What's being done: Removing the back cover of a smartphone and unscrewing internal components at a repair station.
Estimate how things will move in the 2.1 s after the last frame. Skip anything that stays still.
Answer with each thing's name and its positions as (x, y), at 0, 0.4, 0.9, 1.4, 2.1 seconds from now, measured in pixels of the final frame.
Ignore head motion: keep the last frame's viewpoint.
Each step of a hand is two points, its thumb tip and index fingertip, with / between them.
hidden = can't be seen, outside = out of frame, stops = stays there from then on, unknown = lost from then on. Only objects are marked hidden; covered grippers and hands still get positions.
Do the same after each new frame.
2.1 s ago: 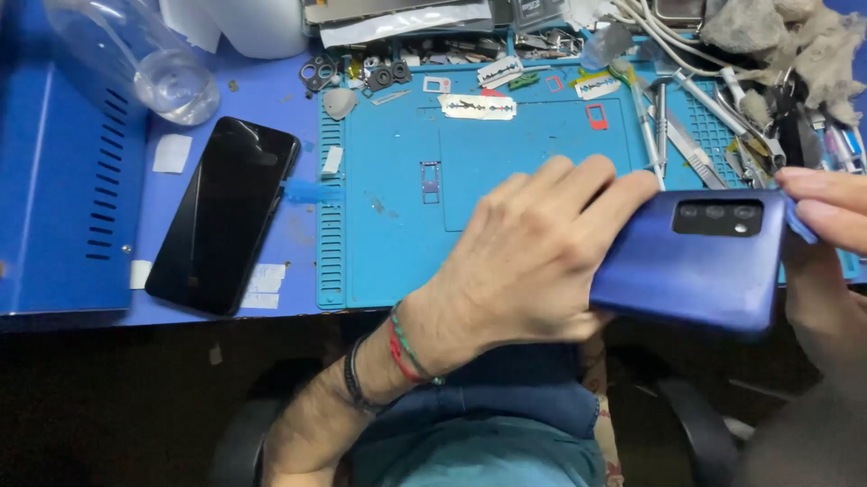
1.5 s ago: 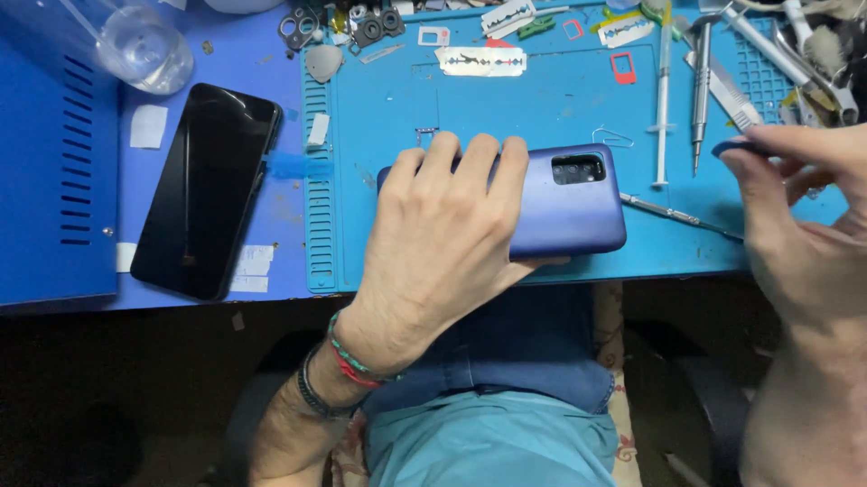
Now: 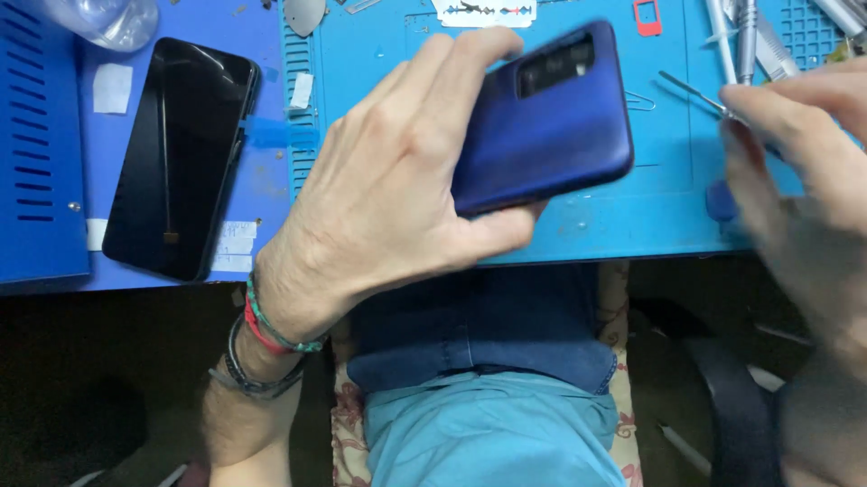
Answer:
Samsung smartphone body: (508, 135) (517, 127) (650, 145) (634, 196) (572, 174)
blue phone back cover: (508, 133) (498, 111) (651, 144) (636, 192) (574, 170)
blue SIM tray: (416, 109) (416, 109) (416, 109) (413, 154) (428, 64)
double-ended metal spudger: (738, 119) (758, 157) stops
left hand: (522, 213)/(511, 49) (567, 18)/outside (397, 133)/(361, 19) (437, 129)/(404, 118) (497, 261)/(467, 79)
right hand: (737, 115)/(733, 81) (458, 231)/(565, 102) (723, 151)/(689, 73) (681, 195)/(666, 138) (641, 162)/(619, 107)

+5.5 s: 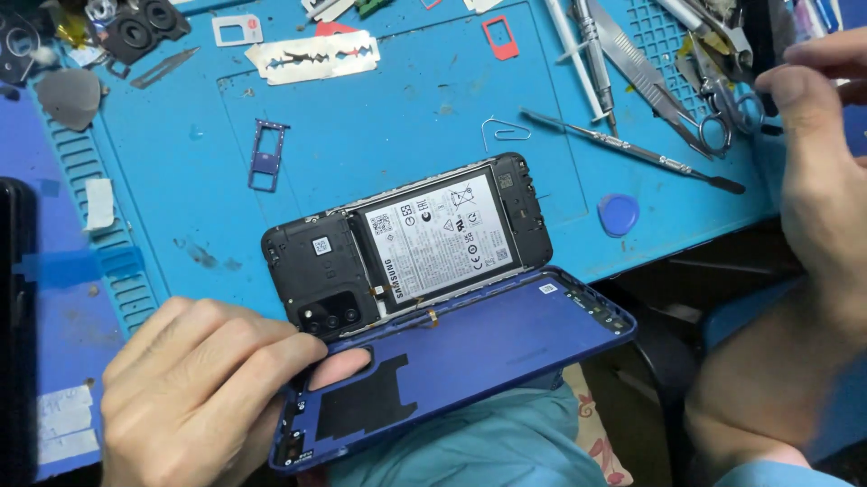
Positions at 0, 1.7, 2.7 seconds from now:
blue phone back cover: (454, 368) (403, 384) (389, 399)
black precision screwdriver: hidden (714, 171) (687, 146)
left hand: (365, 353)/(317, 359) (317, 342)/(278, 382) (298, 332)/(269, 399)
right hand: (788, 79)/(785, 58) (632, 65)/(630, 68) (635, 112)/(619, 111)

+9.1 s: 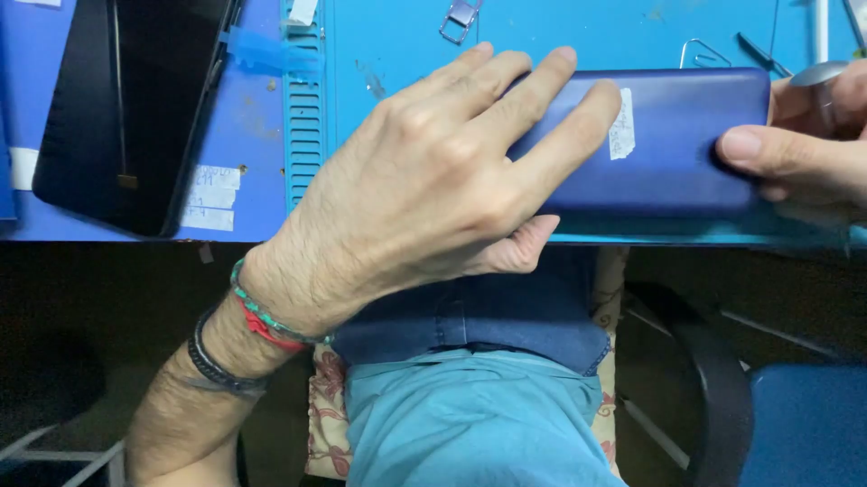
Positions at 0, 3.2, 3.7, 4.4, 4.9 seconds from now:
Samsung smartphone body: (623, 146) (569, 136) stops
blue phone back cover: (623, 142) (552, 243) (546, 250) (536, 255) (520, 257)
silver precision screwdriver: (826, 101) (670, 48) hidden hidden hidden
curved metal tweezers: hidden hidden (686, 222) (655, 228) (659, 232)
left hand: (528, 189)/(597, 97) (464, 217)/(464, 256) (466, 223)/(464, 263) (451, 224)/(439, 274) (449, 229)/(443, 274)

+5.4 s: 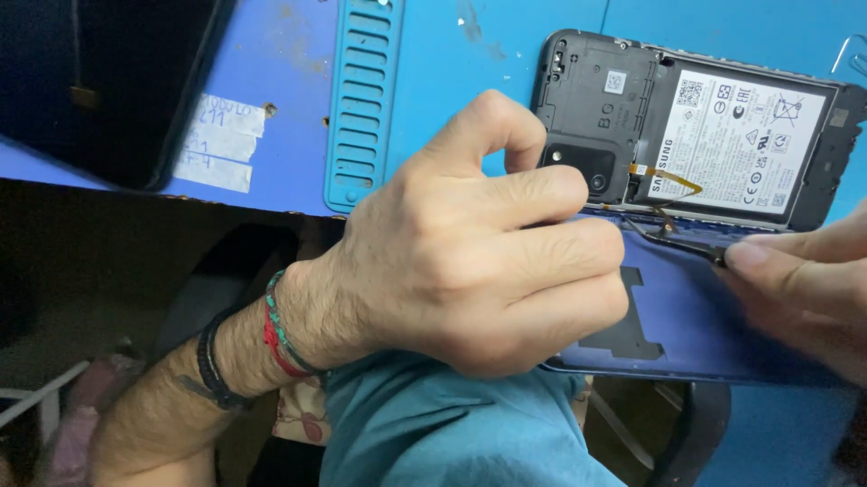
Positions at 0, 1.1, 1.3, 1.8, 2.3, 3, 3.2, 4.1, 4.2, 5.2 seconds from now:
curved metal tweezers: (711, 252) (717, 245) (718, 248) (714, 250) (717, 251) (717, 251) (720, 252) (724, 253) (724, 253) (743, 263)
right hand: (742, 217)/(719, 211) (741, 169)/(722, 162) (752, 179)/(733, 170) (745, 245)/(728, 228) (763, 267)/(747, 242) (752, 267)/(744, 272) (754, 266)/(735, 276) (723, 230)/(704, 253) (714, 230)/(694, 258) (713, 239)/(678, 282)

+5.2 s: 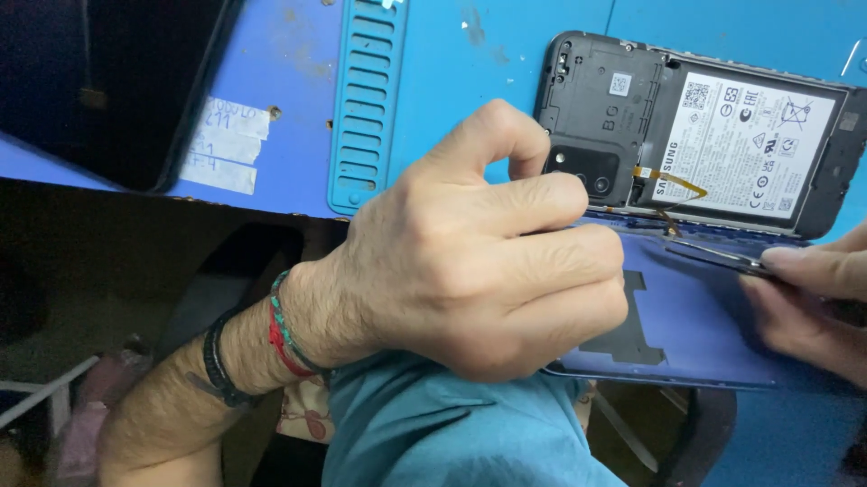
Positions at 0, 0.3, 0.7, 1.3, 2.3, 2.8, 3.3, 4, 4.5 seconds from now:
blue phone back cover: (703, 310) (705, 309) (705, 312) (705, 318) (699, 322) (710, 330) (661, 337) (396, 226) (398, 179)
curved metal tweezers: (748, 265) (773, 254) (731, 255) (729, 255) hidden hidden (822, 384) outside outside
left hand: (600, 254)/(543, 300) (599, 249)/(547, 298) (605, 251)/(553, 295) (598, 244)/(543, 301) (592, 252)/(544, 302) (622, 245)/(547, 299) (666, 311)/(666, 325) (412, 308)/(453, 263) (371, 196)/(381, 214)
right hand: (718, 241)/(682, 284) (788, 299)/(787, 280) (751, 221)/(734, 184) (766, 280)/(755, 243) unknown

